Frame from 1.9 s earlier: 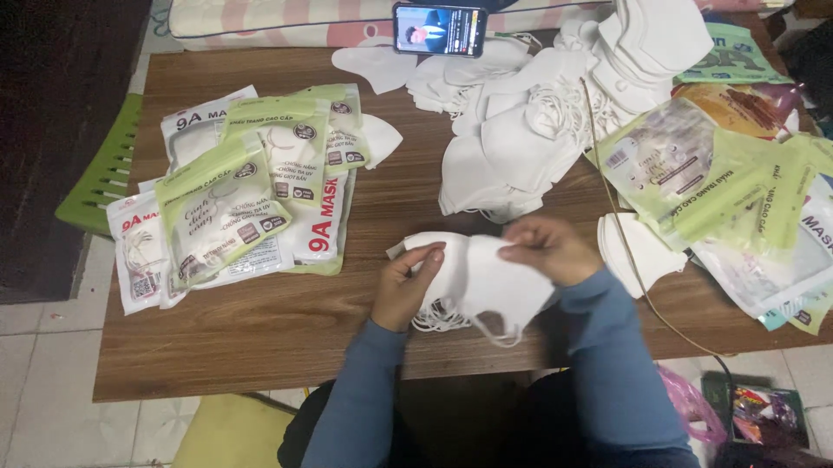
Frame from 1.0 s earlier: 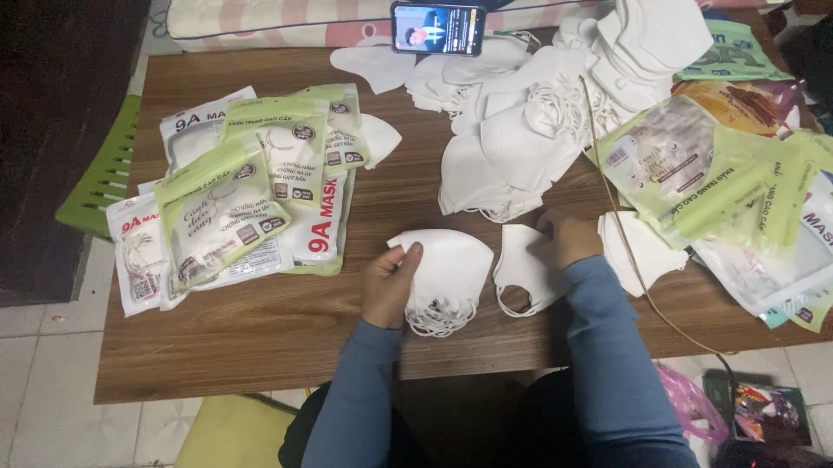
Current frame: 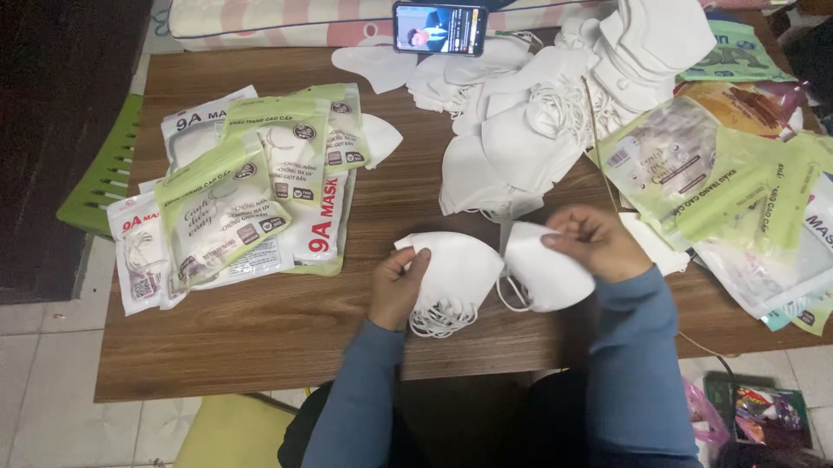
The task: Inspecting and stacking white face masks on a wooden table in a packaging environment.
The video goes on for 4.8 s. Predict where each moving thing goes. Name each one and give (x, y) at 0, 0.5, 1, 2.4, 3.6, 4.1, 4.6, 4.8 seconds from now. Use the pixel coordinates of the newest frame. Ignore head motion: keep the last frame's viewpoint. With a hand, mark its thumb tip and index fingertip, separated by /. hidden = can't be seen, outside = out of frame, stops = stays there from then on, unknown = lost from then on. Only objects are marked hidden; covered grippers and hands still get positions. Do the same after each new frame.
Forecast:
stack of white face masks: (453, 276) (439, 282) (443, 285) (449, 275) (404, 242) (412, 249) (444, 260) (447, 261)
white face mask: (547, 268) (496, 285) (476, 292) hidden hidden hidden hidden hidden
white face mask: hidden hidden (547, 247) (536, 262) hidden hidden hidden hidden
bundle of white face masks: hidden hidden hidden hidden (442, 294) (473, 280) (520, 258) (522, 258)
left hand: (425, 253)/(428, 252) (434, 258)/(439, 259) (449, 262)/(455, 263) (428, 249)/(432, 250) (365, 229)/(376, 231) (375, 229)/(386, 232) (411, 241)/(417, 244) (416, 244)/(420, 245)
right hand: (548, 243)/(548, 228) (487, 255)/(489, 248) (465, 262)/(470, 252) (538, 236)/(539, 229) (454, 251)/(452, 242) (468, 271)/(472, 257) (522, 254)/(529, 214) (521, 254)/(527, 215)

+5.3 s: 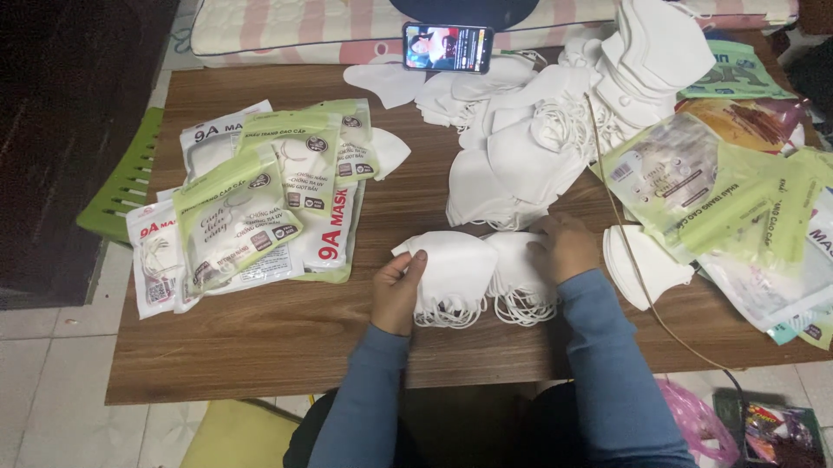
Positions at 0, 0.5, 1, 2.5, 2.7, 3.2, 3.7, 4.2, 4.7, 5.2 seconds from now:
stack of white face masks: (452, 273) (443, 270) (450, 285) (459, 279) (459, 278) (454, 276) (446, 283) (461, 292) (460, 286) (461, 285)
white face mask: (523, 257) (528, 244) (475, 278) hidden hidden hidden hidden hidden hidden hidden
white face mask: hidden hidden hidden hidden hidden (526, 257) (496, 278) (473, 290) hidden hidden
left hand: (423, 253)/(427, 255) (420, 253)/(424, 252) (432, 261)/(436, 260) (430, 258)/(435, 258) (431, 258)/(434, 259) (429, 256)/(433, 257) (431, 260)/(434, 259) (446, 268)/(449, 268) (439, 263)/(441, 261) (438, 263)/(440, 260)
right hand: (534, 243)/(533, 228) (554, 220)/(559, 214) (486, 253)/(488, 248) (512, 266)/(523, 237) (515, 267)/(523, 243) (525, 248)/(533, 233) (492, 258)/(492, 253) (468, 272)/(473, 268) (507, 257)/(518, 227) (516, 263)/(525, 236)

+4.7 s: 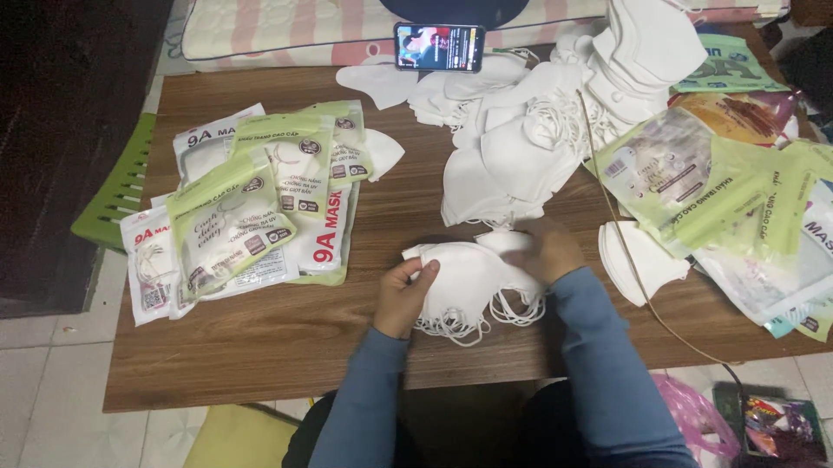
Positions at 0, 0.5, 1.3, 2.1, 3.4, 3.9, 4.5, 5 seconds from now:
white face mask: hidden (516, 258) (481, 281) hidden hidden hidden hidden hidden
white face mask: hidden hidden hidden hidden (526, 268) (478, 287) hidden hidden
left hand: (435, 263)/(437, 261) (434, 263)/(436, 260) (440, 264)/(443, 261) (434, 263)/(436, 261) (427, 256)/(434, 255) (440, 259)/(446, 255) (439, 261)/(442, 252) (451, 273)/(448, 247)
right hand: (503, 255)/(514, 226) (513, 261)/(521, 235) (475, 268)/(481, 257) (492, 252)/(502, 233) (532, 244)/(533, 232) (472, 261)/(474, 252) (456, 263)/(471, 232) (466, 289)/(466, 264)

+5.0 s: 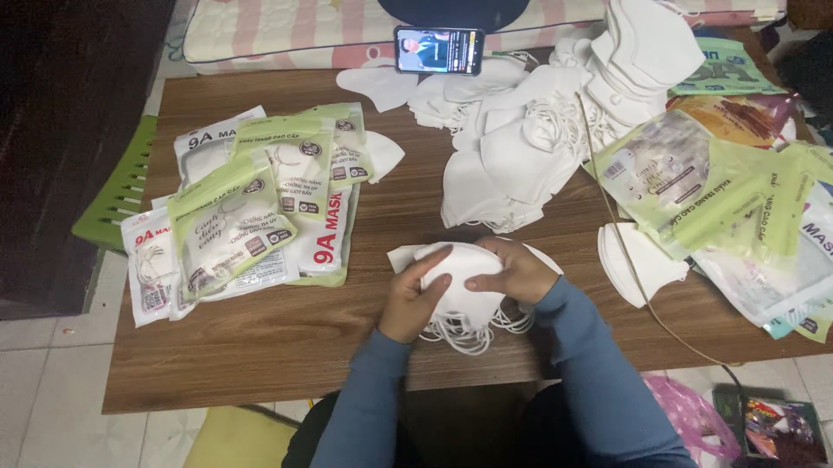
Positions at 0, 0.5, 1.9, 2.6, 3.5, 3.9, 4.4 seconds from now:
stack of white face masks: (463, 289) (433, 269) (440, 275) (438, 276) (446, 280) stops
white face mask: hidden hidden (507, 264) (518, 267) (455, 276) hidden hidden
left hand: (450, 276)/(448, 250) (425, 264)/(429, 251) (437, 266)/(438, 258) stops
right hand: (466, 292)/(466, 267) (503, 251)/(513, 231) (512, 260)/(517, 240) (519, 250)/(522, 238) (497, 252)/(505, 238) (510, 259)/(516, 235) (515, 258)/(516, 233)

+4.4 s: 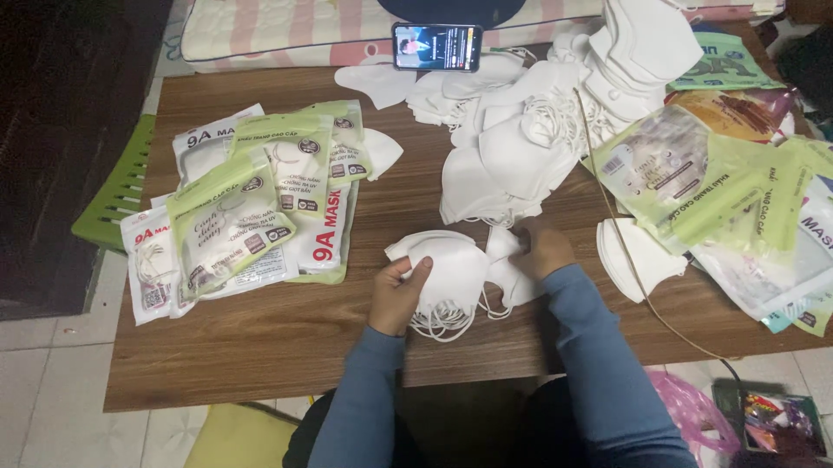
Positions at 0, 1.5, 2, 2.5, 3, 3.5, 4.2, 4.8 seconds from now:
stack of white face masks: (444, 277) (450, 293) (454, 296) (453, 295) (441, 275) (439, 274) (458, 298) (384, 240)
white face mask: (513, 260) (485, 290) (480, 298) (477, 296) hidden hidden hidden hidden
white face mask: hidden hidden hidden hidden (509, 270) (539, 264) (479, 298) hidden
left hand: (433, 259)/(432, 257) (442, 261)/(453, 275) (451, 269)/(460, 283) (447, 271)/(453, 275) (416, 254)/(421, 253) (416, 254)/(422, 256) (449, 269)/(454, 274) (340, 234)/(351, 226)
right hand: (514, 256)/(515, 230) (473, 259)/(473, 254) (466, 270)/(466, 262) (471, 261)/(470, 256) (503, 256)/(516, 234) (536, 244)/(542, 236) (467, 281)/(473, 273) (441, 264)/(443, 256)

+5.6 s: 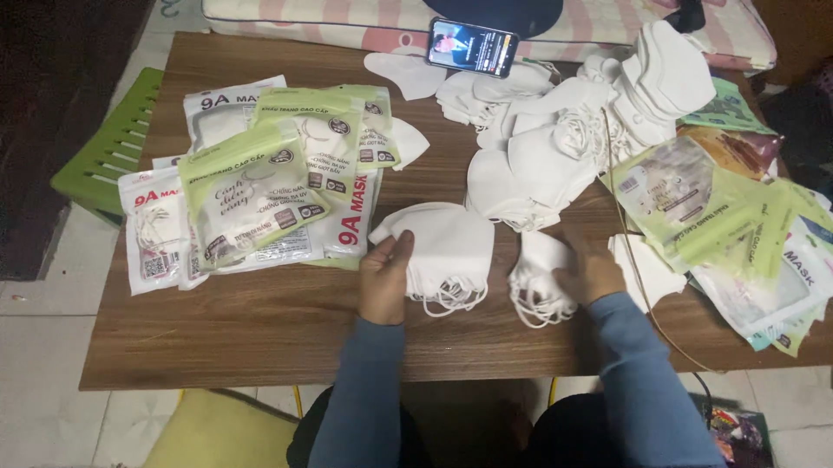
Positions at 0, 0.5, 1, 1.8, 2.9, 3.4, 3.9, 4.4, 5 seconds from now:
stack of white face masks: (442, 251) (457, 276) (463, 282) (470, 293) (413, 254) (439, 267) (445, 272) (452, 281) (456, 282)
bundle of white face masks: (541, 273) (538, 261) (571, 285) stops
white face mask: hidden (538, 251) (544, 254) (478, 286) hidden hidden hidden hidden hidden
bundle of white face masks: hidden hidden hidden (426, 255) (492, 261) (518, 249) (521, 248) (533, 240) (533, 240)
white face mask: hidden hidden hidden hidden hidden hidden (523, 232) (472, 280) (463, 279)
left hand: (412, 231)/(418, 234) (441, 257)/(442, 259) (449, 262)/(448, 257) (459, 266)/(464, 269) (383, 250)/(376, 230) (422, 259)/(417, 240) (426, 256)/(426, 244) (438, 258)/(437, 249) (431, 255)/(432, 252)
right hand: (553, 271)/(566, 239) (555, 262)/(562, 239) (555, 250)/(563, 243) (483, 279)/(489, 273) (501, 264)/(518, 241) (534, 253)/(551, 223) (544, 235)/(558, 227) (477, 264)/(483, 262) (522, 255)/(541, 217)

